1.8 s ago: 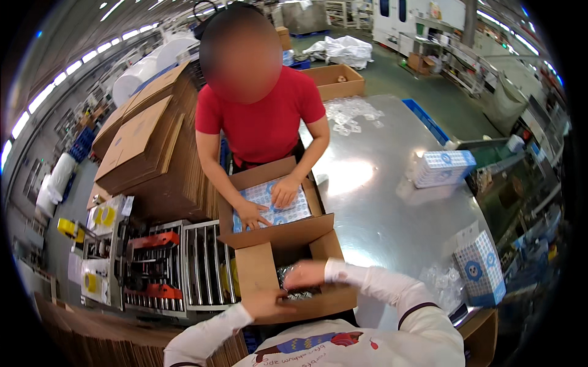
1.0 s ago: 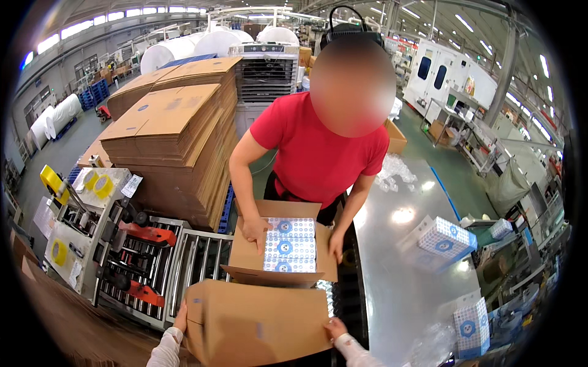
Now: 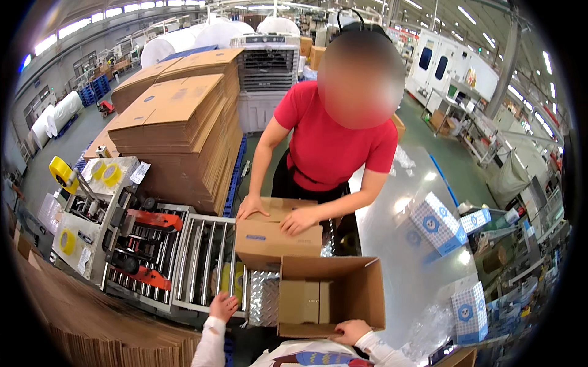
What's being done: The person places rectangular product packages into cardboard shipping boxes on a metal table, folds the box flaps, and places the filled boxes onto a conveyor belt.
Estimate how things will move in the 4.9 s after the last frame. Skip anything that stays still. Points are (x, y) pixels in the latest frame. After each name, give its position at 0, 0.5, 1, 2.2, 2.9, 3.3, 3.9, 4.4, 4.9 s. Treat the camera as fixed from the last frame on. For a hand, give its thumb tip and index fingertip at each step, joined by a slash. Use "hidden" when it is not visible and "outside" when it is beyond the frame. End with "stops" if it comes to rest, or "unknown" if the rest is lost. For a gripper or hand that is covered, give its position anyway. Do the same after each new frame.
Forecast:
brown cardboard shipping box: (331, 295) (333, 298) (330, 313) (327, 302) stops
blue and white tissue pack: (437, 224) (437, 224) (439, 234) (312, 186) hidden hidden hidden hidden hidden
blue and white tissue pack: (474, 220) (474, 220) (474, 220) (487, 261) (321, 316) (318, 309) (311, 307) (305, 305) (305, 305)
blue and white tissue pack: hidden hidden (454, 230) (454, 230) (454, 230) (451, 223) (409, 251) (414, 251) (413, 245)
blue and white tissue pack: hidden hidden hidden hidden (509, 211) (509, 211) (509, 211) (457, 226) (455, 222)
left hand: (219, 293)/(227, 293) (314, 269)/(305, 256) (346, 270)/(331, 272) (322, 262)/(327, 238) (324, 339)/(333, 333) (319, 332)/(322, 326) (403, 273)/(405, 254) (406, 289)/(412, 268) (400, 277)/(401, 248)
right hand: (330, 339)/(338, 332) (333, 343)/(341, 335) (439, 237)/(454, 225) (484, 286)/(479, 274) (315, 319)/(303, 303) (435, 232)/(438, 208) (399, 274)/(399, 254) (446, 241)/(455, 227) (445, 266)/(454, 245)

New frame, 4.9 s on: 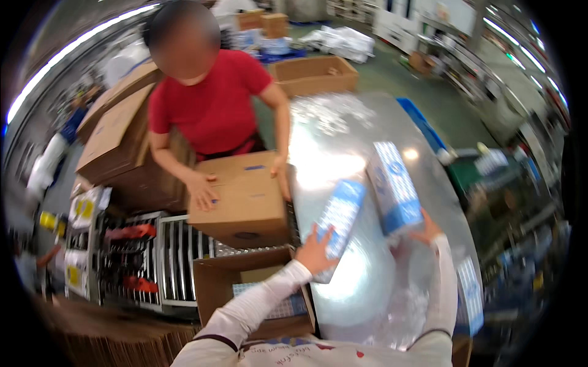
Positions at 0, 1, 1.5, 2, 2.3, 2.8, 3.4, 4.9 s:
blue and white tissue pack: (336, 225) (242, 315) (253, 318) (269, 317) stops
blue and white tissue pack: (395, 190) (330, 299) (248, 278) (255, 282) (264, 279) stops
small clear plastic hooks: hidden hidden hidden hidden (382, 331) (410, 348) (287, 301) (249, 277)
left hand: (336, 261)/(332, 227) (256, 325)/(262, 299) (266, 312)/(268, 296) (248, 300)/(243, 280) (284, 298)/(286, 293) (259, 293)/(264, 285) (248, 281)/(250, 279) (247, 279)/(245, 266)
right hand: (411, 237)/(423, 208) (378, 320)/(382, 291) (254, 287)/(248, 278) (263, 289)/(260, 280) (367, 333)/(383, 325) (411, 348)/(417, 345) (288, 297)/(288, 284) (382, 346)/(389, 345)

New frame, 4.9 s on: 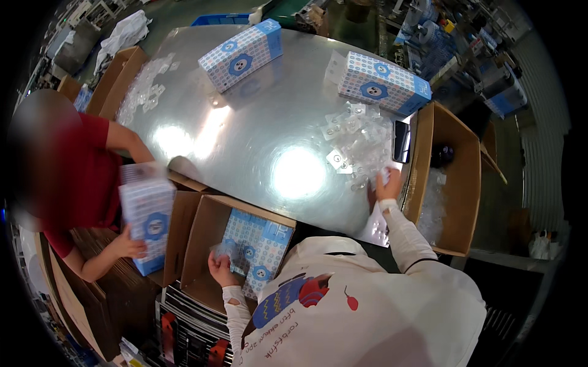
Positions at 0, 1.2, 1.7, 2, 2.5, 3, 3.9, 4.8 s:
blue and white tissue pack: (241, 55) (241, 55) (231, 85) (226, 115) (217, 110) (201, 153) (230, 245) (243, 256)
blue and white tissue pack: hidden (139, 50) (139, 50) (201, 36) (235, 44) (294, 85) (270, 265) (270, 265)
left hand: (225, 256)/(213, 250) (240, 254)/(230, 246) (215, 210)/(208, 198) (241, 151)/(228, 127) (240, 147)/(215, 126) (194, 221)/(189, 192) (247, 262)/(217, 250) (285, 287)/(255, 269)
right hand: (377, 176)/(381, 169) (303, 104)/(299, 88) (232, 88)/(206, 75) (252, 63)/(234, 46) (271, 69)/(270, 39) (348, 127)/(317, 98) (245, 234)/(231, 229) (263, 244)/(243, 233)

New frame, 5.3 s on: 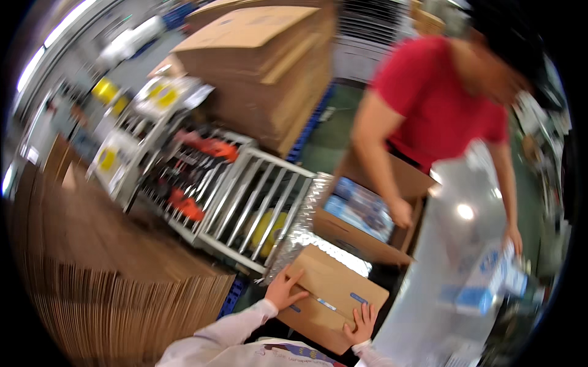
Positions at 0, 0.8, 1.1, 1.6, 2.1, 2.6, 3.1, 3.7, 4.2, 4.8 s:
brown cardboard shipping box: (329, 298) (203, 175) (195, 168) (181, 179) (181, 179) hidden hidden hidden hidden hidden
brown cardboard shipping box: hidden hidden hidden (81, 221) (98, 228) (83, 224) (37, 251) (304, 260) (316, 283) (346, 299)
left hand: (304, 293)/(299, 268) (203, 178)/(192, 161) (206, 179)/(204, 176) (16, 208)/(16, 199) (22, 227)/(19, 221) unknown
right hand: (344, 325)/(353, 310) (249, 256)/(250, 248) (312, 332)/(316, 328) (327, 309)/(329, 302) (329, 316)/(330, 310) (319, 303)/(322, 298) (265, 285)/(268, 277) (389, 315)/(398, 313) (335, 345)/(341, 348) (410, 293)/(405, 285)

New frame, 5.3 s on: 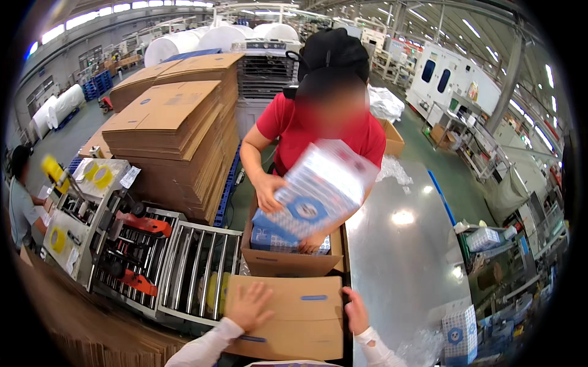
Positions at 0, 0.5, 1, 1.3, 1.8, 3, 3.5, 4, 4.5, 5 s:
brown cardboard shipping box: (285, 317) (277, 317) (315, 310) (312, 323) (308, 324) (313, 331) stops
blue and white tissue pack: (484, 239) (484, 239) (484, 239) (484, 239) (428, 243) (425, 241) (432, 240) (442, 305) (289, 352) hidden
blue and white tissue pack: hidden hidden (497, 240) (497, 240) (497, 240) (449, 246) (435, 252) (432, 298) (309, 313) (298, 336)
left hand: (272, 314)/(270, 291) (202, 294)/(208, 298) (285, 281)/(279, 264) (284, 296)/(280, 278) (279, 299)/(279, 281) (400, 289)/(404, 268) (377, 260)/(373, 232) (350, 311)/(349, 257) (320, 348)/(334, 338) (308, 356)/(313, 349)
right hand: (346, 306)/(344, 291) (287, 333)/(289, 315) (304, 331)/(307, 326) (409, 299)/(420, 290) (420, 240)/(422, 236) (438, 262)/(447, 247) (428, 275)/(438, 251) (419, 323)/(426, 297) (337, 330)/(346, 302) (319, 319)/(308, 307)

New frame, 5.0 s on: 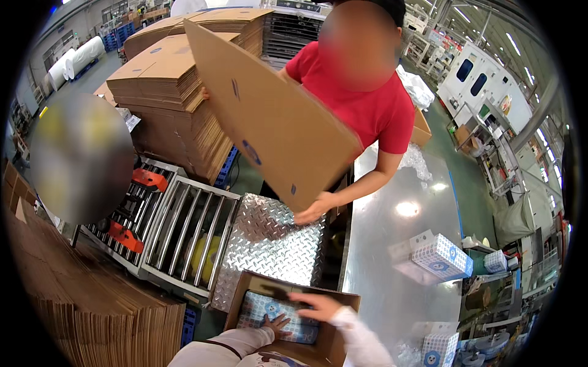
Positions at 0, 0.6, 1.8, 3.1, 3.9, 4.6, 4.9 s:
blue and white tissue pack: (278, 317) (285, 312) (265, 302) (265, 302) hidden hidden hidden
blue and white tissue pack: (441, 257) (434, 263) (412, 270) (288, 348) (261, 335) stops
blue and white tissue pack: (496, 261) (496, 261) (451, 257) (378, 346) (283, 301) (296, 317) (296, 317)
left hand: (282, 342)/(290, 335) (298, 331)/(302, 321) (382, 310)/(401, 290) (291, 349)/(307, 333) (261, 307)/(254, 290) (283, 331)/(282, 315) (267, 317)/(269, 301)
right hand: (299, 314)/(291, 297) (425, 261)/(430, 257) (433, 253)/(444, 241) (385, 366)/(381, 336) (281, 298)/(288, 288) (412, 360)/(413, 362) outside

